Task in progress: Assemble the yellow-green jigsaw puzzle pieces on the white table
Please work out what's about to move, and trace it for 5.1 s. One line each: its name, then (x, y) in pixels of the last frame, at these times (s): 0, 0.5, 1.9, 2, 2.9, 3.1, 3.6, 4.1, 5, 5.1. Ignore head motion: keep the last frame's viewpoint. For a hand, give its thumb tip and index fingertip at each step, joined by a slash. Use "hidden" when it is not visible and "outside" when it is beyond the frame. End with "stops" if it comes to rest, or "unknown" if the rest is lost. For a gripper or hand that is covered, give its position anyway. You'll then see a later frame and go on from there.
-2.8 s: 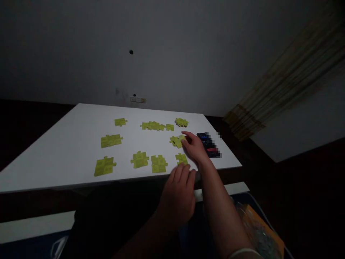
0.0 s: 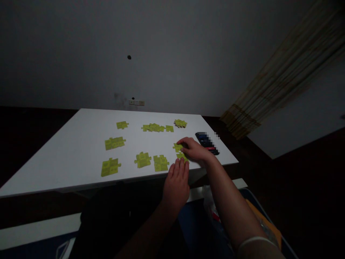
yellow-green puzzle piece with tabs: hidden hidden (188, 146) (186, 143) (175, 141) (174, 141) (176, 140) stops
left hand: (187, 180)/(187, 162) (187, 180)/(187, 162) (187, 180)/(187, 162) (188, 180)/(187, 162) (188, 180)/(188, 163) (188, 180)/(188, 163) (189, 179)/(186, 160) (190, 177)/(185, 159) (196, 167)/(184, 149) (196, 167)/(184, 149)
right hand: (182, 150)/(177, 144) (182, 147)/(176, 142) (189, 151)/(188, 144) (187, 142)/(185, 135) (177, 140)/(175, 137) (177, 140)/(174, 138) (187, 137)/(183, 135) (177, 141)/(174, 138) (180, 140)/(178, 135) (181, 140)/(179, 134)

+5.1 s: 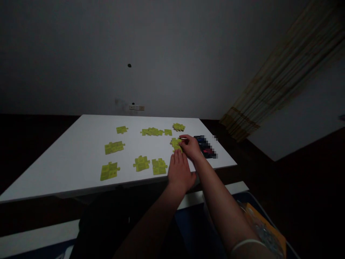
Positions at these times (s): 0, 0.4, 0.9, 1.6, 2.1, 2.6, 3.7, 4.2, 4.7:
yellow-green puzzle piece with tabs: (176, 142) (177, 143) (178, 139) (179, 137) (179, 135) (178, 136) (185, 134) (182, 134) (179, 137)
yellow-green notched puzzle piece: (158, 163) (158, 163) (158, 163) (158, 163) (158, 163) (158, 163) (164, 159) (155, 152) (153, 153)
yellow-green edge puzzle piece: (160, 170) (160, 170) (160, 170) (160, 170) (160, 170) (160, 170) (164, 165) (159, 167) (159, 167)
left hand: (195, 170)/(183, 153) (194, 171)/(183, 153) (194, 171)/(183, 154) (194, 171)/(183, 153) (194, 171)/(184, 153) (192, 199)/(184, 175) (166, 167)/(165, 158) (155, 153)/(154, 152) (163, 193)/(169, 179)
right hand: (179, 143)/(178, 138) (181, 141)/(180, 138) (182, 139)/(184, 137) (182, 138)/(184, 137) (180, 137)/(184, 138) (180, 138)/(183, 138) (187, 134)/(188, 136) (185, 136)/(185, 137) (183, 138)/(183, 138)

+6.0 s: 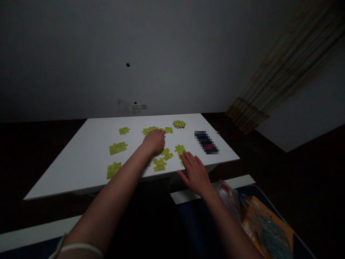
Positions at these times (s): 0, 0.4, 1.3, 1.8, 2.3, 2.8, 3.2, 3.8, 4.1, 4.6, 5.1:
yellow-green corner puzzle piece: (183, 160) (187, 167) (183, 158) (181, 153) (180, 152) (181, 152) (180, 152) hidden hidden hidden hidden
yellow-green edge puzzle piece: (180, 150) (180, 158) (177, 143) (178, 145) (177, 144) stops
yellow-green square corner puzzle piece: (169, 130) (172, 132) (174, 136) stops
left hand: (162, 139)/(164, 135) (167, 139)/(172, 136) (168, 144)/(173, 136) (167, 144)/(173, 137) (167, 144)/(172, 137) (168, 144)/(172, 134) (168, 143)/(172, 133) (169, 146)/(173, 135) stops
right hand: (178, 170)/(178, 155) (189, 171)/(178, 164) (179, 154)/(175, 147) (181, 161)/(184, 153) (181, 159)/(181, 155) (181, 159)/(180, 155) (181, 159)/(181, 155) (173, 146)/(179, 143) stops

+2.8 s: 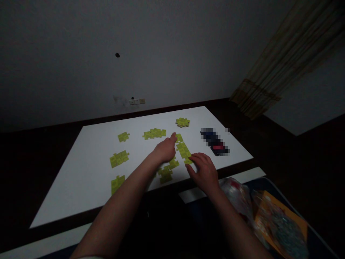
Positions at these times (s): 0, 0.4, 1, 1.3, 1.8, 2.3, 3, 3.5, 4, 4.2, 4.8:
left hand: (172, 147)/(176, 134) (172, 146)/(175, 133) (174, 149)/(176, 136) (174, 149)/(177, 138) (174, 147)/(177, 136) (174, 148)/(177, 137) (173, 148)/(177, 138) (172, 147)/(177, 139) (161, 145)/(170, 133) (163, 164)/(168, 152) (176, 173)/(175, 158)
right hand: (188, 163)/(187, 159) (188, 163)/(187, 158) (178, 149)/(184, 145) (178, 149)/(185, 144) (178, 148)/(185, 144) (178, 148)/(184, 144) (177, 148)/(184, 145) (195, 154)/(190, 150) (186, 163)/(186, 154) (186, 163)/(185, 154) (194, 159)/(187, 154)

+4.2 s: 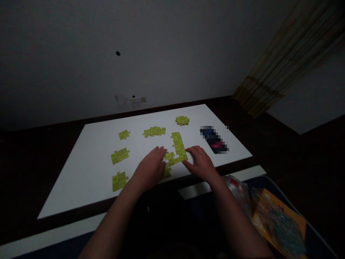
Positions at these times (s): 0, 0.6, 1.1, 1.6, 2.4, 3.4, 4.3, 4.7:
left hand: (162, 161)/(167, 150) (175, 170)/(174, 155) (174, 170)/(173, 156) (174, 170)/(173, 156) (146, 166)/(141, 155) (153, 171)/(154, 157) stops
right hand: (185, 160)/(185, 151) (193, 156)/(186, 152) (194, 157)/(187, 153) (190, 155)/(185, 154) (190, 154)/(186, 152) (184, 149)/(181, 143) (190, 149)/(191, 136) (184, 153)/(185, 142)

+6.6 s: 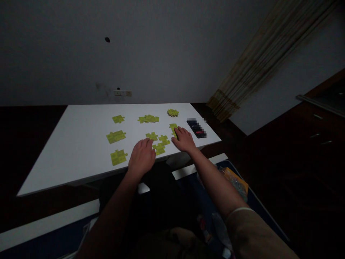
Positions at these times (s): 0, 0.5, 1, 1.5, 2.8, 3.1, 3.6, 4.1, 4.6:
yellow-green edge puzzle piece: (160, 150) (160, 150) (160, 150) hidden (155, 146) (156, 146) (163, 146) (174, 143) (175, 142)
left hand: (152, 149)/(153, 141) (151, 149)/(150, 138) (162, 148)/(161, 137) (167, 146)/(167, 136) (155, 150)/(154, 143) (156, 151)/(154, 141) (162, 151)/(163, 142) (175, 146)/(174, 140) (176, 146)/(173, 140)
right hand: (173, 137)/(174, 129) (181, 137)/(180, 127) (187, 135)/(183, 131) (185, 136)/(183, 134) (191, 135)/(188, 134) (188, 135)/(185, 135) (186, 136)/(184, 136) stops

